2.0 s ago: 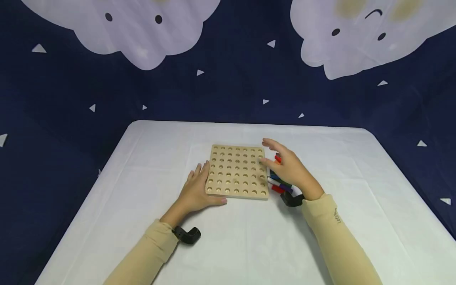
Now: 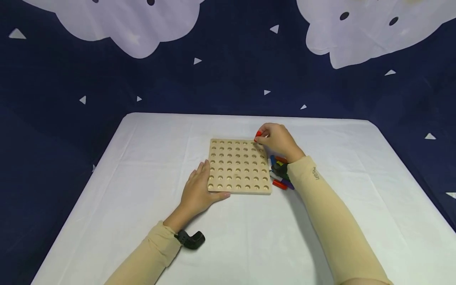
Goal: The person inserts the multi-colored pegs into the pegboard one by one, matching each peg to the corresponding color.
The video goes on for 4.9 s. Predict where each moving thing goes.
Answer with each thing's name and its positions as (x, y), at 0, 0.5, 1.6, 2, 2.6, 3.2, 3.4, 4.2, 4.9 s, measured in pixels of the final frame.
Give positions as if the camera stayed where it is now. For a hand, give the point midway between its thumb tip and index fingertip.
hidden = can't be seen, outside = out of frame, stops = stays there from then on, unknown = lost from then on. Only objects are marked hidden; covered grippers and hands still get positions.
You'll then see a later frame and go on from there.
red peg: (279, 185) (279, 185) (279, 185) (279, 185) (276, 183) (276, 185) (277, 181) (283, 144) (268, 133)
right hand: (258, 139) (254, 141) (256, 138) (279, 133) (277, 183) (276, 190) (278, 187) (284, 146) (269, 134)

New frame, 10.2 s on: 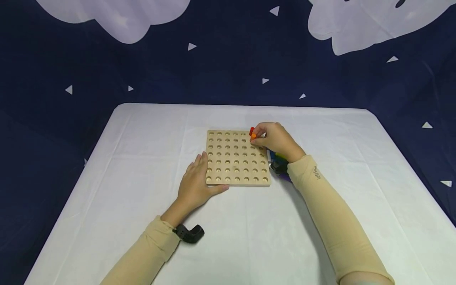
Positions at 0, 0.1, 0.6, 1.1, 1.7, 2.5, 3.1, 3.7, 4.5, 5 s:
orange peg: (294, 155) (294, 155) (294, 155) (294, 155) (294, 155) (291, 155) (289, 155) (290, 151) (290, 145) (280, 135)
right hand: (252, 141) (252, 141) (256, 139) (281, 139) (294, 153) (292, 159) (291, 161) (291, 154) (289, 148) (279, 138)

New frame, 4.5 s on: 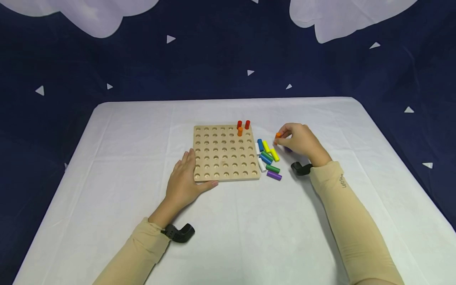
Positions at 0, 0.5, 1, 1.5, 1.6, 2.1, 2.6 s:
orange peg: (278, 137) (267, 127) (253, 125) (249, 128) stops
right hand: (277, 140) (266, 130) (253, 129) (250, 130) stops

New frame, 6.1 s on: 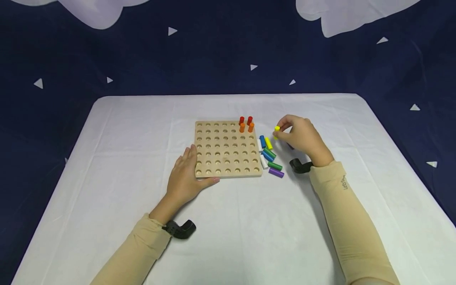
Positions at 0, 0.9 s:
yellow peg: (276, 131) (257, 126)
right hand: (277, 132) (258, 126)

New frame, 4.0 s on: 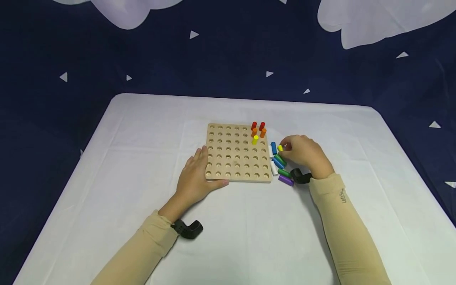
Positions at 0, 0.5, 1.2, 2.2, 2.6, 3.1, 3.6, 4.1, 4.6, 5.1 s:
yellow peg: (280, 148) (282, 146) (279, 137) (265, 139) stops
blue peg: (274, 148) (274, 148) (274, 148) (274, 148) (274, 148) (274, 148) (274, 148) (276, 146) (279, 145) (281, 139)
purple peg: (286, 180) (286, 180) (286, 180) (283, 191) (280, 199) stops
right hand: (281, 150) (283, 147) (278, 138) (265, 139) (263, 141) (269, 136) (276, 146) (278, 148) (281, 148) (283, 140)

